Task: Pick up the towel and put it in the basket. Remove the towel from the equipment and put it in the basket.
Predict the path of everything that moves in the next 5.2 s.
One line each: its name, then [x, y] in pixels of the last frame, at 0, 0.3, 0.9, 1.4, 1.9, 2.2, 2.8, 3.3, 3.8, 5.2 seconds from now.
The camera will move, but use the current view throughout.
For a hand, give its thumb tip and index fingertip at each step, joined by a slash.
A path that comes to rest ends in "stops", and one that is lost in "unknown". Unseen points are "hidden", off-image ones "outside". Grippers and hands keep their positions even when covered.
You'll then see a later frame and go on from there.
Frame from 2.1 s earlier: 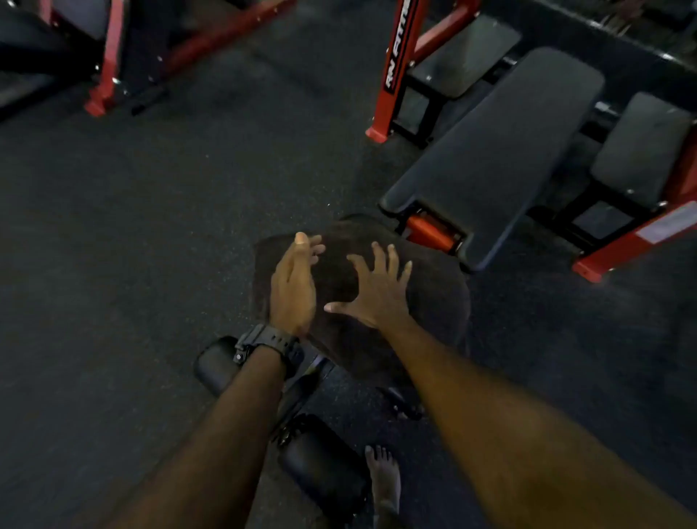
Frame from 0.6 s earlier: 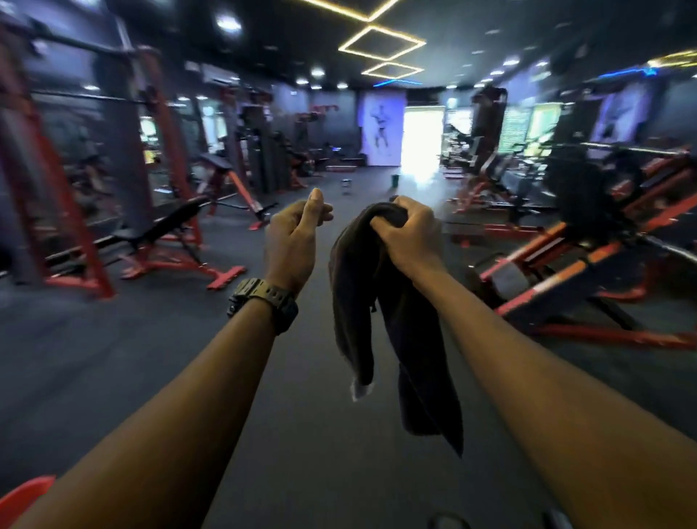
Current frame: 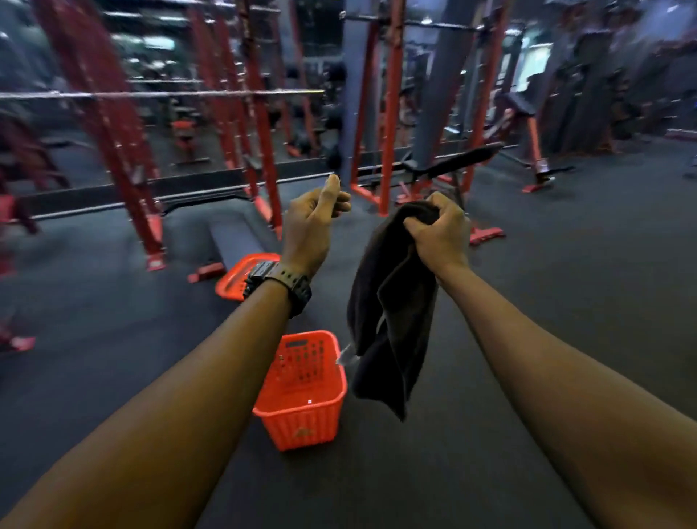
dark brown towel: [390, 303] [321, 263] [274, 261] [288, 259] hidden hidden hidden hidden hidden hidden
left hand: [329, 178]/[346, 205] [265, 185]/[283, 203] [231, 205]/[248, 216] [196, 129]/[213, 143] [111, 46]/[124, 65] [15, 40]/[38, 68] outside outside outside outside
right hand: [401, 218]/[413, 218] [318, 221]/[329, 223] [276, 272]/[284, 270] [240, 153]/[246, 167] [190, 70]/[186, 89] [124, 75]/[123, 98] [82, 93]/[81, 120] [36, 93]/[35, 119] outside outside

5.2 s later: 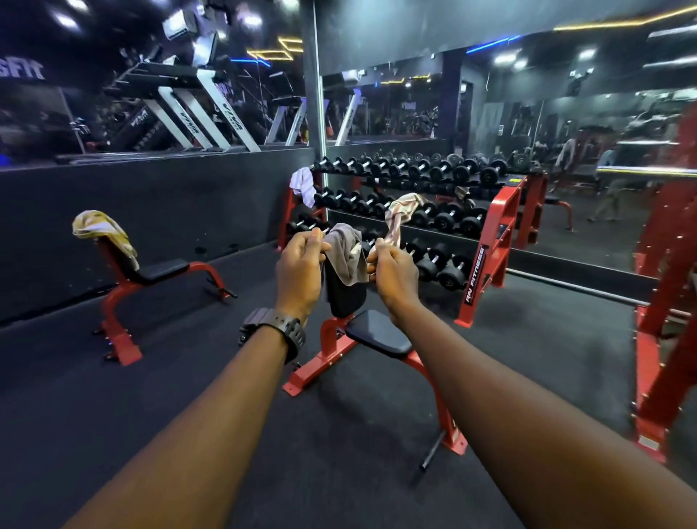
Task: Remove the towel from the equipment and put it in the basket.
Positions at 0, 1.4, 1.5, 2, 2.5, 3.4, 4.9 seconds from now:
grey towel: [345, 253] [345, 253] [345, 253] [338, 250] [326, 205] [328, 198] [385, 209]
left hand: [318, 230]/[333, 242] [310, 190]/[317, 197] [310, 190]/[317, 196] [307, 193]/[314, 199] [303, 161]/[309, 167] [301, 158]/[308, 163] [379, 182]/[380, 186]
right hand: [379, 238]/[364, 261] [342, 216]/[340, 222] [340, 217]/[340, 223] [334, 229]/[339, 227] [320, 175]/[326, 174] [324, 172]/[328, 171] [384, 191]/[389, 189]

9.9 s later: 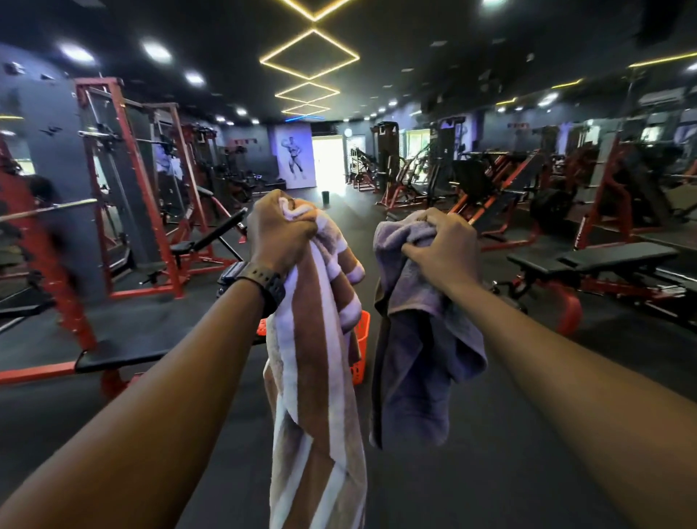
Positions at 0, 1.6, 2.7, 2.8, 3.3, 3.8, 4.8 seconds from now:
grey towel: [421, 327] hidden hidden hidden [346, 320] hidden hidden
brown and white striped towel: [314, 360] hidden hidden hidden [333, 300] [344, 329] [344, 255]

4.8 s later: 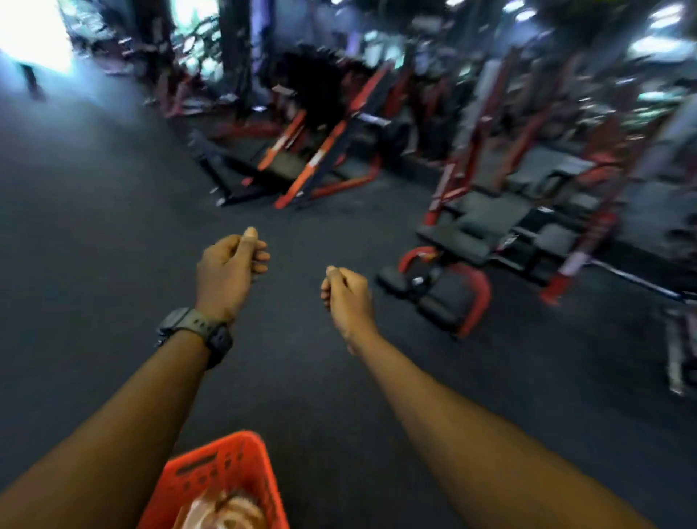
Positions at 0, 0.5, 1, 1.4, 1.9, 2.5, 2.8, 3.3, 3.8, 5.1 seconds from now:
left hand: [252, 232]/[266, 253] outside unknown
right hand: [328, 272]/[322, 295] outside unknown

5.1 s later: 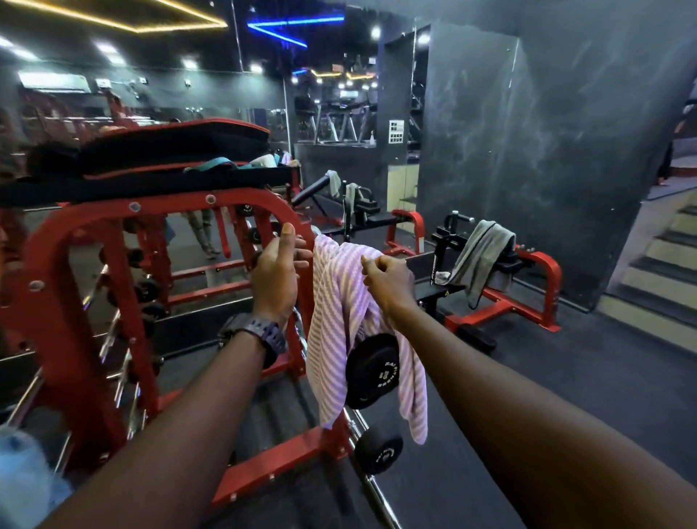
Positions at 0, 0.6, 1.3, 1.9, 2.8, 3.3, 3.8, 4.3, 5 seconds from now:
pink and white striped towel: [354, 322] [354, 322] [308, 276] [193, 390] [173, 469] [164, 457] [43, 406] outside hidden
light blue towel: [24, 480] [24, 480] [24, 480] [24, 480] [24, 480] [41, 510] outside hidden hidden
left hand: [287, 223]/[311, 245] [298, 210]/[315, 228] [206, 194]/[227, 216] outside outside outside outside unknown
right hand: [365, 254]/[366, 279] [320, 266]/[335, 244] [256, 173]/[278, 197] [73, 291]/[104, 297] [37, 425]/[60, 421] [42, 415]/[61, 413] outside unknown

